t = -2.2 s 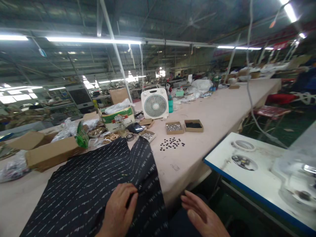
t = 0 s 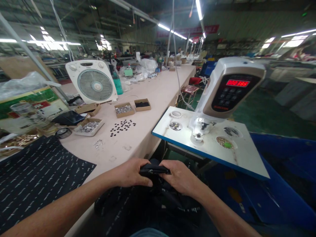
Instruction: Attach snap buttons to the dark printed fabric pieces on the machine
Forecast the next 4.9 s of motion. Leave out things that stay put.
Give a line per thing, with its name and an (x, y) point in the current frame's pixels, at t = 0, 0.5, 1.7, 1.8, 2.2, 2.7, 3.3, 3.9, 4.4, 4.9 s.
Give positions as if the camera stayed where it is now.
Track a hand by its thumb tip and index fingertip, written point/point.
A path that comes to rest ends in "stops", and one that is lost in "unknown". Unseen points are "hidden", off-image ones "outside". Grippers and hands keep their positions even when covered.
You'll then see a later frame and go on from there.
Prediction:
dark printed fabric piece: (151, 197) (156, 201) (157, 214) (157, 214) (157, 208) (156, 205) (151, 202) (155, 174) (156, 177) (158, 180)
small black snap button: hidden hidden hidden hidden hidden hidden hidden hidden (129, 127) (139, 150)
left hand: (150, 183)/(150, 176) (147, 188)/(150, 186) (147, 202)/(151, 199) (149, 196)/(152, 195) (154, 184)/(154, 185) (154, 184)/(158, 185) (148, 181)/(152, 186) (151, 182)/(146, 184) unknown
right hand: (162, 172)/(160, 175) (162, 183)/(162, 183) (161, 198)/(163, 197) (161, 197)/(163, 196) (160, 189)/(159, 187) (158, 183)/(160, 184) (153, 179)/(155, 180) (150, 158)/(149, 150) (128, 128)/(128, 129) (130, 133)/(129, 135)

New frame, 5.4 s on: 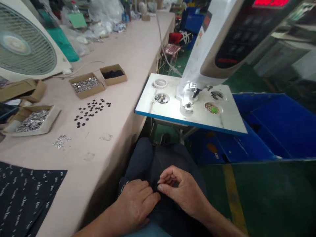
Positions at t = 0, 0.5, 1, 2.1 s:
dark printed fabric piece: (158, 201) (168, 216) (166, 218) (161, 202)
small black snap button: (158, 184) (165, 195) (163, 196) hidden
left hand: (152, 205)/(158, 200) (159, 213)/(164, 205) (156, 210)/(162, 207) (156, 208)/(160, 208)
right hand: (159, 187)/(161, 182) (168, 196)/(166, 188) (168, 200)/(163, 192) (172, 209)/(156, 195)

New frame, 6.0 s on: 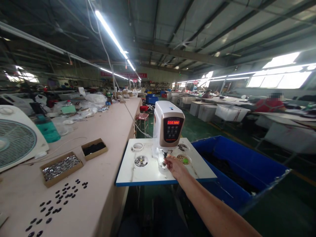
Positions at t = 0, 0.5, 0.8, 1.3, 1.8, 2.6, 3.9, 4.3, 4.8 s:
dark printed fabric piece: hidden hidden hidden outside (175, 220) (171, 189) (169, 187) stops
right hand: (167, 154)/(166, 155) (167, 153)/(165, 155) (168, 163)/(168, 163) (176, 213)/(177, 214) (172, 194)/(176, 202) (165, 159)/(166, 161) stops

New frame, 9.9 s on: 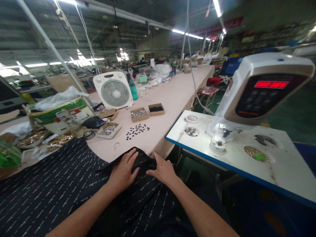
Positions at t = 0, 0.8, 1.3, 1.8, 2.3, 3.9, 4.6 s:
dark printed fabric piece: (131, 194) (145, 214) (154, 220) (146, 204) (142, 190) hidden (164, 221)
small black snap button: hidden hidden hidden hidden hidden (134, 135) (164, 204)
left hand: (136, 166)/(138, 153) (151, 190)/(149, 192) (158, 205)/(157, 203) (154, 194)/(157, 190) (148, 177)/(152, 181) unknown
right hand: (148, 170)/(152, 155) (164, 195)/(165, 192) (165, 195)/(160, 193) (159, 180)/(154, 178) (150, 170)/(147, 170) (135, 136)/(134, 138) (165, 208)/(166, 201)

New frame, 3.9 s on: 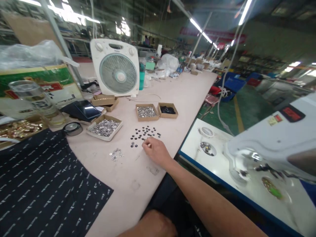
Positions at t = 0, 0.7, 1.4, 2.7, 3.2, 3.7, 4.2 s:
small black snap button: (144, 144) outside outside hidden hidden hidden hidden
right hand: (146, 147)/(144, 149) outside outside outside outside outside outside

